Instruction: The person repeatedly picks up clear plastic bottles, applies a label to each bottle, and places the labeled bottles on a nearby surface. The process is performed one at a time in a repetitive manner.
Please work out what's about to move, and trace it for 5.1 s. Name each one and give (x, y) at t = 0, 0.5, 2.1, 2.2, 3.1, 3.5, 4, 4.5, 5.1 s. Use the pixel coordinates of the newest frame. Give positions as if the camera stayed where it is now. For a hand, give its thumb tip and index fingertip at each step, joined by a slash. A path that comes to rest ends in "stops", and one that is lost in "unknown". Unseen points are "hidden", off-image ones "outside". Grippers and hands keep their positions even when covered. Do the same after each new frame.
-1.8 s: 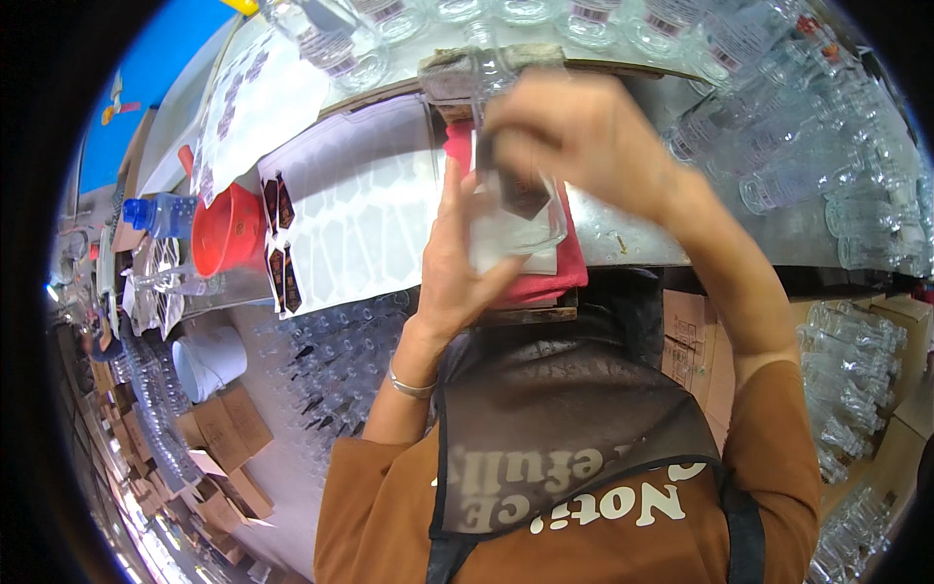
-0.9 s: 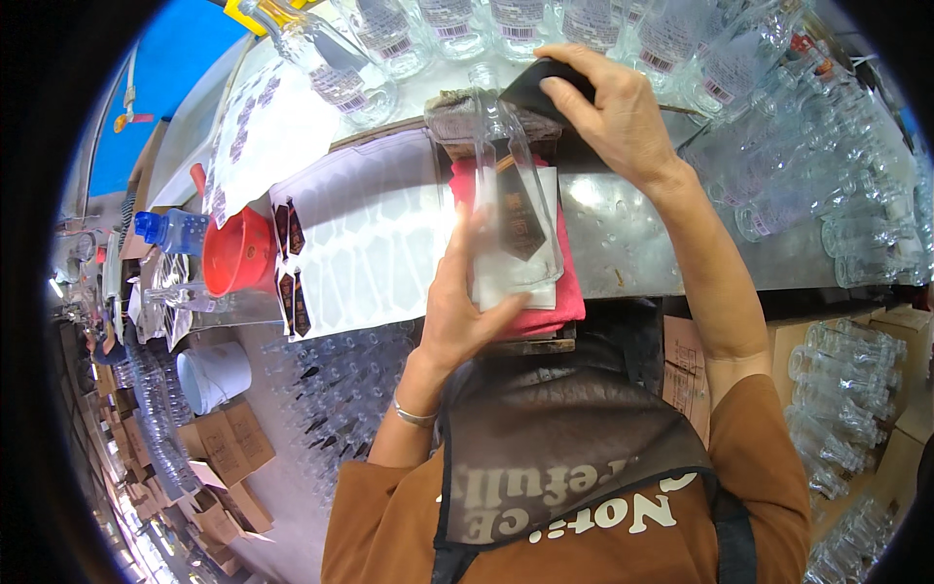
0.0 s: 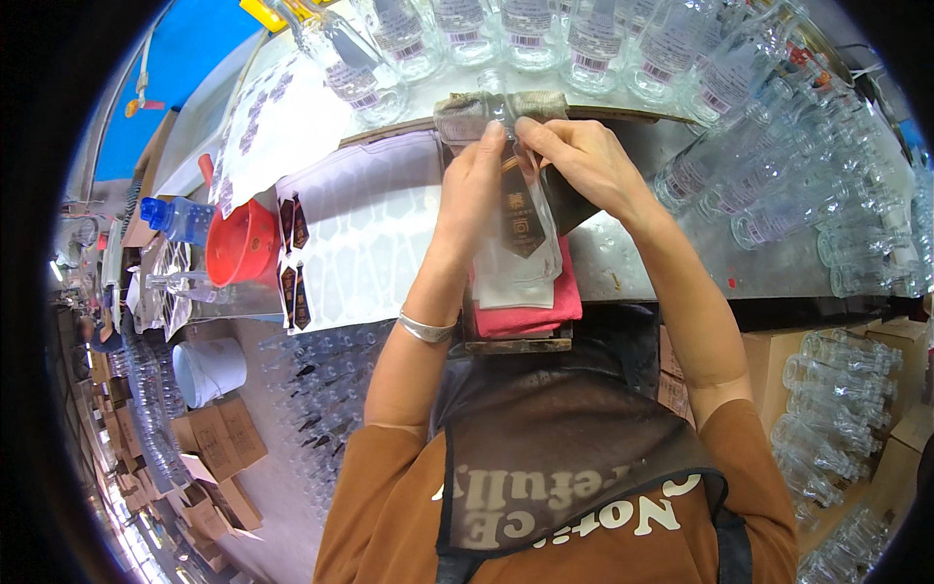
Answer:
black squeegee card: (572, 204) (580, 201) hidden hidden hidden (621, 288) (630, 296) (638, 304) (644, 316)
left hand: (490, 123)/(517, 147) (509, 122)/(516, 150) (433, 166)/(457, 159) (434, 169)/(456, 162) (477, 236)/(452, 184) (553, 288)/(467, 178) (462, 225)/(398, 162) (325, 157)/(289, 145) (307, 138)/(292, 132)
right hand: (520, 129)/(531, 160) (540, 115)/(531, 170) (511, 213)/(482, 207) (507, 219)/(478, 212) (569, 285)/(548, 270) (589, 213)/(560, 234) (596, 259)/(603, 219) (624, 242)/(626, 218) (628, 253)/(631, 232)

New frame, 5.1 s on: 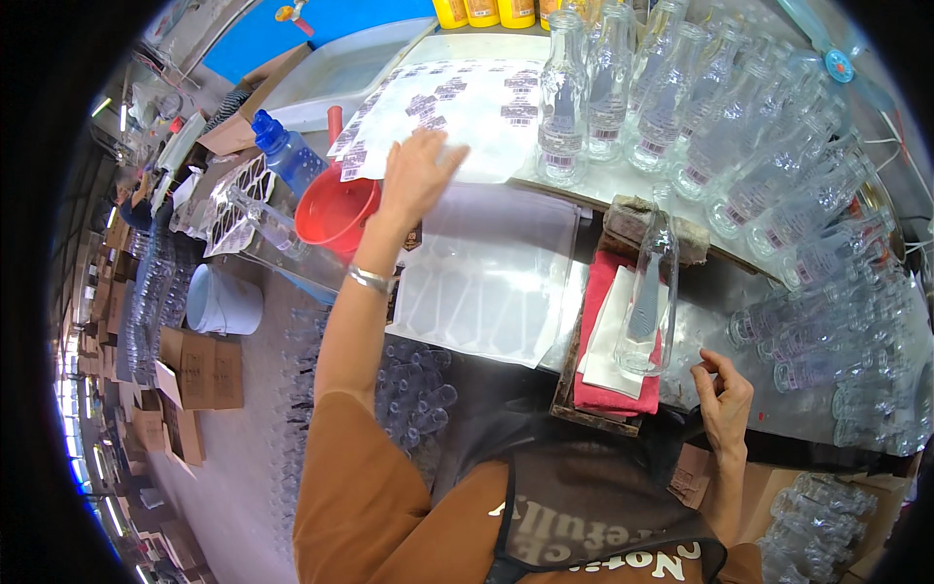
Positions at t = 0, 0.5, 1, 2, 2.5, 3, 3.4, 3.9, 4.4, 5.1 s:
black squeegee card: (693, 423) (686, 417) hidden hidden hidden (644, 380) (646, 391) (651, 396) (665, 391) (691, 412)
clear barcode label: hidden hidden hidden (409, 158) (413, 146) (585, 308) (605, 343) (623, 347) (631, 347) (663, 365)
clear barcode label: hidden hidden hidden (408, 154) (409, 141) (566, 246) (568, 265) (582, 266) (574, 288) (472, 153)
left hand: (462, 154)/(444, 139) (440, 127)/(411, 108) (437, 181)/(427, 142) (405, 176)/(401, 168) (387, 130)/(402, 129) (553, 203)/(573, 215) (554, 226)/(574, 236) (586, 258)/(589, 252) (579, 296)/(584, 283) (480, 164)/(464, 133)
right hand: (698, 370)/(704, 353) (689, 364)/(695, 346) (689, 373)/(696, 354) (685, 383)/(691, 365) (694, 378)/(696, 357) (609, 314)/(606, 293) (618, 322)/(617, 318) (631, 317)/(625, 327) (639, 307)/(629, 331) (683, 344)/(668, 358)

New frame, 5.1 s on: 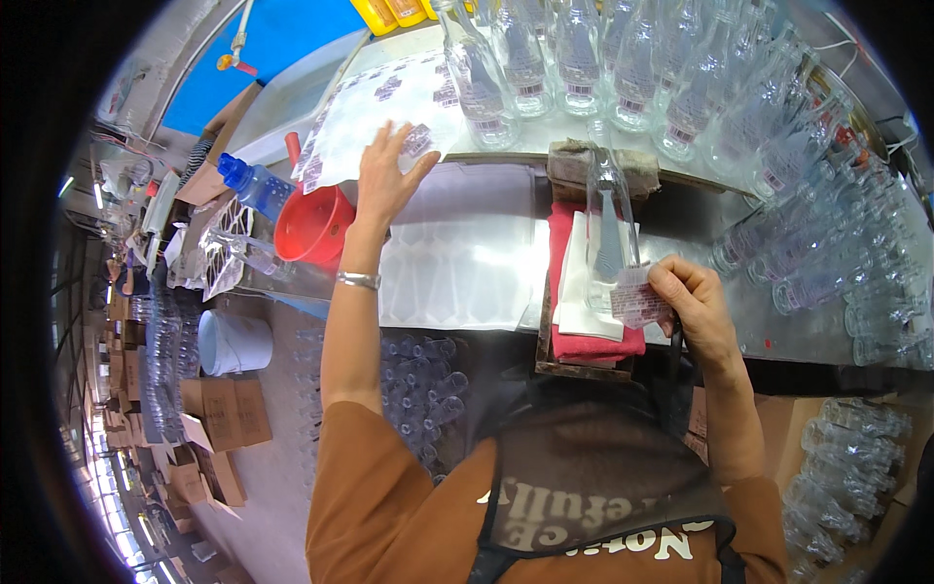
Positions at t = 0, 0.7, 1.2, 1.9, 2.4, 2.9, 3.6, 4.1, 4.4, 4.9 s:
black squeegee card: (676, 343) (674, 350) (668, 337) (649, 344) (646, 347) (636, 341) (680, 294) (669, 288) (656, 271) (645, 181)
clear barcode label: (636, 299) (606, 177) (615, 246) (608, 251) stops
left hand: (426, 150)/(405, 126) (595, 169)/(587, 169) (603, 278)/(598, 256) (590, 261)/(573, 218) (588, 251)/(584, 204) (599, 257)/(602, 213) (602, 264)/(603, 215) (604, 266)/(604, 214) (605, 265)/(605, 214) (607, 270)/(576, 193)
right hand: (650, 273)/(639, 292) (656, 272)/(639, 280) (654, 256)/(643, 251) (630, 263)/(621, 250) (625, 267)/(617, 256) (614, 263)/(624, 243) (711, 243)/(678, 250) (685, 272)/(676, 256) (666, 262)/(665, 234) (654, 179)/(645, 144)

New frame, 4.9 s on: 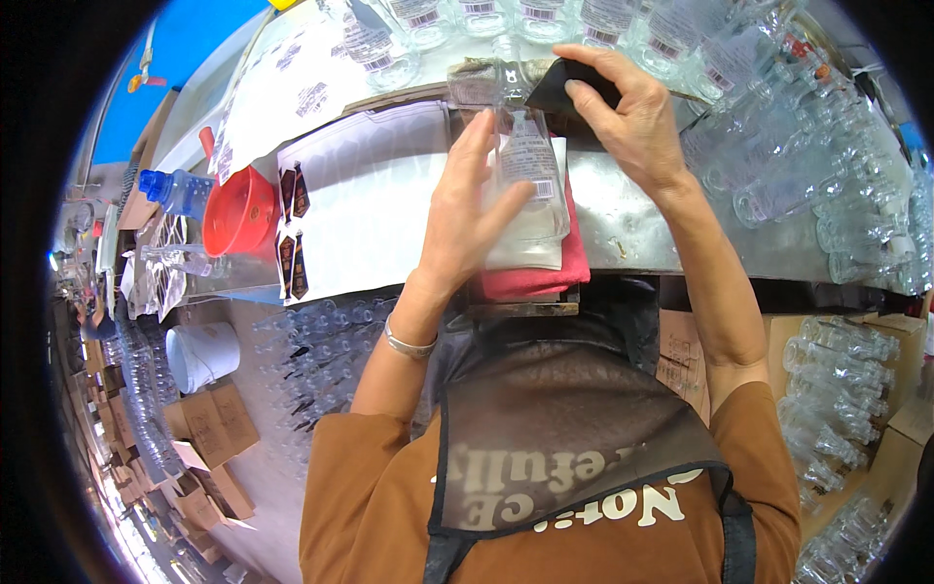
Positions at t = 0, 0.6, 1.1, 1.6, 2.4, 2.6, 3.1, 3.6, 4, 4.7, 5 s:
clear bottle: (525, 161) (531, 148) (534, 157) (524, 160) (526, 147) (532, 159) (519, 158) (704, 192) (730, 177) (730, 177) hidden
clear bottle: hidden hidden hidden hidden hidden hidden hidden (883, 269) (883, 269) (837, 257) (612, 194)
black squeegee card: (563, 88) (496, 239) (556, 115) (550, 184) (516, 223) (560, 222) (669, 223) (756, 231) (799, 260) (851, 306) (725, 181)
clear barcode label: (530, 169) (538, 155) (543, 172) (526, 169) (529, 160) (534, 174) (519, 180) (684, 207) (712, 196) (712, 196) hidden
left hand: (534, 194)/(486, 114) (544, 245)/(448, 152) (540, 248)/(442, 158) (523, 256)/(449, 164) (510, 251)/(453, 165) (491, 220)/(435, 147) (536, 167)/(469, 107) (595, 237)/(568, 130) (585, 234)/(580, 153) (576, 250)/(576, 196) (576, 236)/(586, 156)
right hand: (574, 84)/(558, 49) (516, 242)/(493, 230) (544, 121)/(532, 100) (576, 192)/(567, 167) (529, 234)/(520, 218) (568, 143)/(561, 121) (572, 81)/(574, 66) (750, 152)/(756, 137) (791, 149)/(811, 126) (877, 261)/(887, 243) (701, 73)/(666, 32)

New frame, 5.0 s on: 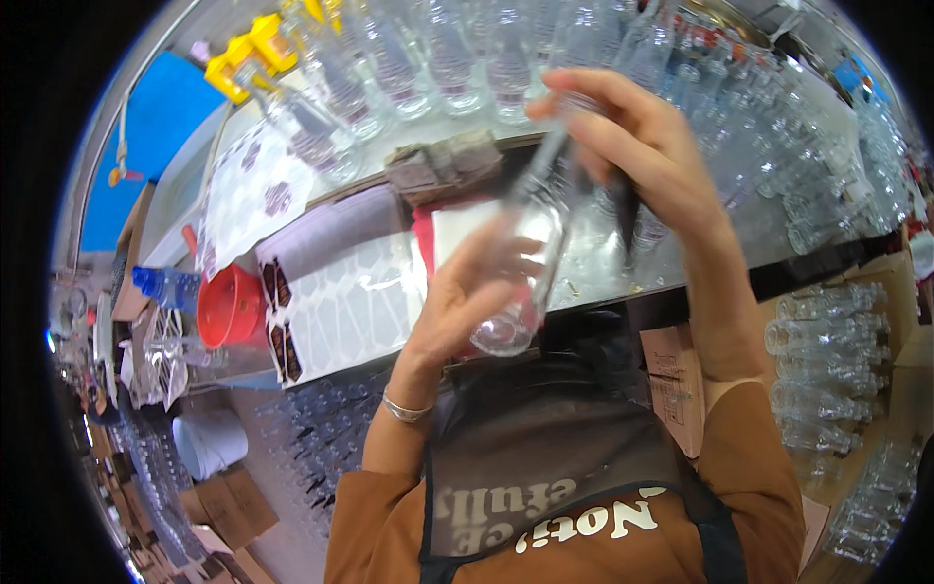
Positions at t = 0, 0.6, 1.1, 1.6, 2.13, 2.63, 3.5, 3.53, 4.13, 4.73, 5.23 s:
clear bottle: (528, 248) (458, 223) (463, 232) stops
black squeegee card: (625, 207) (533, 335) hidden hidden hidden hidden hidden hidden hidden hidden (570, 309)
black tie-shaped label: (282, 286) (282, 286) (282, 286) (276, 282) (299, 293) (350, 314) stops
black tie-shaped label: (290, 359) (290, 359) (290, 359) (290, 359) (290, 359) (290, 359) (306, 350) (307, 350) (317, 343) (367, 295) (461, 218)
left hand: (511, 290)/(513, 216) (468, 269)/(427, 226) (457, 258)/(440, 225) (326, 285)/(286, 286) (338, 301)/(305, 291) (241, 294)/(223, 295) (337, 304)/(300, 290) (339, 302)/(302, 289) (341, 374)/(317, 350) (354, 250)/(362, 242) (490, 279)/(475, 273)
right hand: (575, 119)/(547, 87) (498, 284)/(494, 234) (499, 303)/(496, 246) (554, 279)/(549, 246) (550, 267)/(544, 243) (564, 265)/(559, 246) (554, 275)/(550, 254) (554, 276)/(549, 256) (560, 279)/(555, 260) (558, 272)/(554, 253) (541, 260)/(537, 242)

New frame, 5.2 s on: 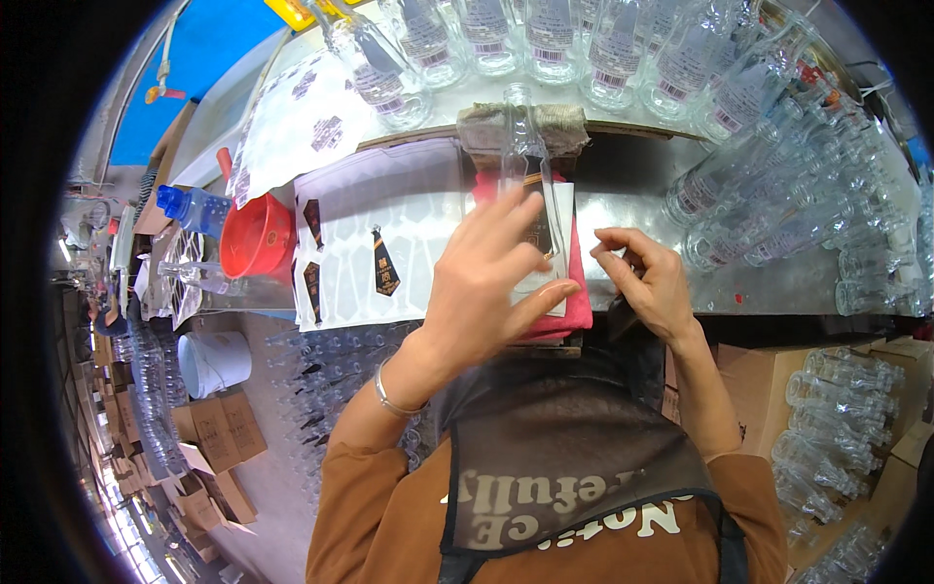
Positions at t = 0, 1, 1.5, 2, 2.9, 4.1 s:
black squeegee card: (620, 314) (579, 236) (604, 313) (593, 319) (593, 316) (604, 182)
black tie-shaped label: (537, 197) (536, 212) (534, 212) (533, 214) (535, 213) (538, 225)
left hand: (551, 268)/(536, 259) (545, 242)/(508, 170) (535, 254)/(500, 187) (520, 239)/(498, 187) (520, 239)/(497, 187) (530, 211)/(516, 155)
right hand: (603, 256)/(601, 235) (539, 152)/(542, 165) (560, 234)/(558, 208) (553, 242)/(556, 210) (553, 240)/(556, 208) (609, 168)/(606, 146)

